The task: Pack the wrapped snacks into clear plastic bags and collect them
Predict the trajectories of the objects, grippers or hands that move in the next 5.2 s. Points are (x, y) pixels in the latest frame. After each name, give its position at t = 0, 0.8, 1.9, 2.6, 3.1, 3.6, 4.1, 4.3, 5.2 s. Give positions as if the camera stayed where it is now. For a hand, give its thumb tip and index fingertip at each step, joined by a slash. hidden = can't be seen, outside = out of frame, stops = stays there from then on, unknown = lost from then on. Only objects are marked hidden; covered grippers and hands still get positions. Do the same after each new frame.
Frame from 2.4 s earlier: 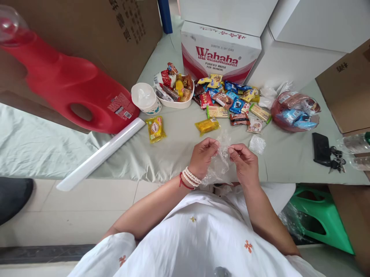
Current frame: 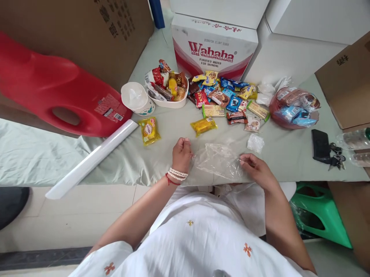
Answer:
clear plastic wrap sheet: (217, 160) (219, 157) (218, 153) (210, 150) (210, 161) (216, 155) (212, 147) (211, 150) (209, 157)
brown snack packet: (219, 98) (219, 98) (219, 98) (229, 92) (213, 152) (214, 153) (214, 153) (214, 153) (206, 157)
left hand: (190, 137)/(189, 145) (202, 140)/(202, 147) (195, 155)/(201, 143) (194, 165)/(196, 150) (190, 174)/(192, 156) (183, 170)/(187, 172) (182, 142)/(181, 134) (190, 150)/(195, 142) (176, 153)/(184, 156)
right hand: (241, 157)/(241, 159) (241, 150)/(239, 153) (241, 130)/(239, 132) (232, 92)/(229, 90) (222, 148)/(220, 146) (240, 173)/(232, 172) (235, 137)/(229, 129) (218, 135)/(214, 124) (221, 164)/(206, 161)

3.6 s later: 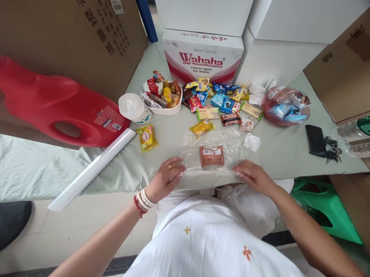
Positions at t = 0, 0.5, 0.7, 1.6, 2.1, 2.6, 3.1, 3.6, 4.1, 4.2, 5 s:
clear plastic wrap sheet: (212, 155) (208, 149) (208, 152) (204, 159) (206, 159) (218, 156) (204, 156) (264, 132) (296, 102) (294, 100) (301, 106)
brown snack packet: (212, 155) (212, 155) (212, 155) (204, 160) (205, 160) (212, 157) (204, 156) (264, 132) (296, 102) (294, 100) (301, 106)
clear plastic wrap sheet: (252, 142) (252, 142) (252, 142) (252, 142) (252, 142) (252, 142) (252, 142) (252, 142) (252, 142) (252, 142) (225, 153)
left hand: (182, 172)/(186, 174) (180, 146)/(178, 139) (188, 153)/(192, 145) (173, 156)/(181, 159) (194, 163)/(186, 169) (210, 157)/(207, 148) (206, 158)/(204, 156) (202, 158)/(201, 155) (172, 168)/(172, 169) (170, 169)/(172, 169) (212, 162)/(211, 162)
right hand: (238, 172)/(230, 172) (231, 138)/(225, 130) (214, 137)/(210, 127) (219, 165)/(204, 163) (219, 165)/(204, 162) (225, 150)/(227, 140) (208, 155)/(204, 155) (271, 132)/(274, 123) (301, 92)/(299, 94) (300, 89)/(299, 89) (226, 159)/(227, 160)

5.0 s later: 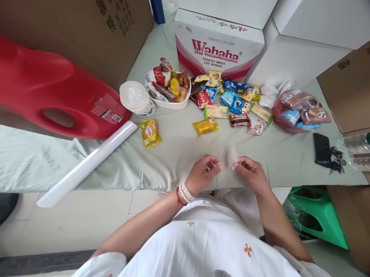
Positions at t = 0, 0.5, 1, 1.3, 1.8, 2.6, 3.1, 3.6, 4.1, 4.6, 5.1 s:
clear plastic wrap sheet: (232, 158) (227, 166) (223, 160) (225, 163) (224, 160) (222, 169) (218, 167) (222, 173) (219, 170) (215, 163) (220, 174)
left hand: (220, 166)/(218, 166) (215, 164)/(210, 165) (216, 166)/(213, 163) (218, 168)/(216, 160) (204, 163)/(203, 161) (217, 157)/(212, 164) (223, 169)/(214, 175) (209, 163)/(204, 165) (213, 153)/(210, 161) (196, 148)/(197, 154) (232, 155)/(226, 157)
right hand: (234, 164)/(234, 165) (246, 161)/(248, 165) (227, 168)/(227, 171) (219, 172)/(219, 173) (245, 165)/(245, 166) (237, 173)/(236, 173) (233, 179)/(236, 164) (235, 158)/(236, 164) (237, 166)/(234, 165) (236, 154)/(234, 157) (234, 162)/(227, 156)

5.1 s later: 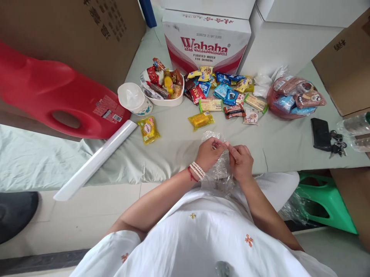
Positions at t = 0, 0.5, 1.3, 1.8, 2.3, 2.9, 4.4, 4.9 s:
clear plastic wrap sheet: (217, 163) (222, 167) (219, 166) (224, 163) (223, 161) (222, 162) (222, 151) (228, 142)
left hand: (227, 143)/(222, 147) (225, 149)/(225, 149) (219, 141)/(215, 145) (219, 141)/(214, 149) (210, 136)/(209, 147) (222, 143)/(217, 148) (220, 143)/(225, 147) (218, 138)/(221, 149)
right hand: (231, 151)/(223, 146) (227, 150)/(226, 146) (224, 152)/(221, 152) (231, 148)/(229, 149) (231, 143)/(228, 145) (230, 151)/(225, 148) (225, 144)/(222, 141) (218, 134)/(215, 135)

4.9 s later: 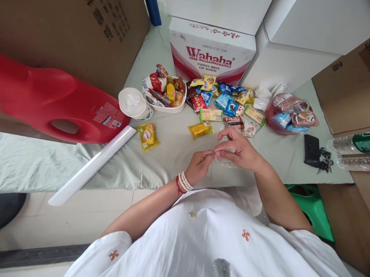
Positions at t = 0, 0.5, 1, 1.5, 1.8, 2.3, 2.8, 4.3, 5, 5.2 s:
clear plastic wrap sheet: (225, 159) (223, 156) (221, 150) (221, 154) (219, 158) (215, 145) (221, 144) (206, 140) (210, 150) (209, 148)
left hand: (217, 154)/(218, 164) (214, 145)/(215, 147) (205, 153)/(210, 152) (204, 159)/(213, 148) (216, 143)/(212, 148) (205, 138)/(202, 145) (202, 138)/(199, 144) (196, 139)/(195, 148) (201, 154)/(197, 150) (184, 152)/(181, 147)
right hand: (216, 152)/(213, 152) (217, 142)/(216, 143) (223, 132)/(226, 136) (221, 132)/(221, 136) (218, 136)/(216, 136) (226, 140)/(225, 146) (211, 151)/(213, 153) (226, 143)/(223, 148) (225, 151)/(226, 147) (233, 153)/(232, 147)

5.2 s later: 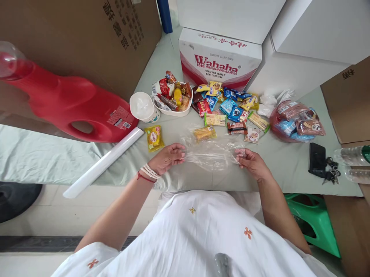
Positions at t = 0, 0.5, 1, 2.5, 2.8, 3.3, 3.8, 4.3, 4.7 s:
clear plastic wrap sheet: (212, 152) (216, 152) (210, 160) (214, 156) (211, 161) (209, 165) (213, 157) (213, 154) (218, 155)
green-edged cracker packet: (215, 119) (215, 119) (215, 119) (235, 112) (213, 153) (211, 159) (217, 159) (217, 159) (220, 156)
green-edged cracker packet: (258, 121) (258, 121) (258, 121) (239, 116) (214, 156) (211, 162) (217, 161) (217, 161) (220, 158)
left hand: (187, 155)/(184, 150) (181, 159)/(176, 149) (171, 177)/(187, 174) (205, 179)/(212, 165) (202, 177)/(206, 161) (181, 183)/(194, 171) (186, 168)/(187, 171) (173, 148)/(177, 141) (212, 164)/(220, 159)
right hand: (234, 159)/(234, 153) (237, 160)/(239, 153) (243, 165)/(242, 156) (231, 126)/(236, 111) (216, 162)/(216, 148) (219, 169)/(212, 153) (237, 172)/(233, 176) (226, 136)/(226, 122) (221, 140)/(217, 139)

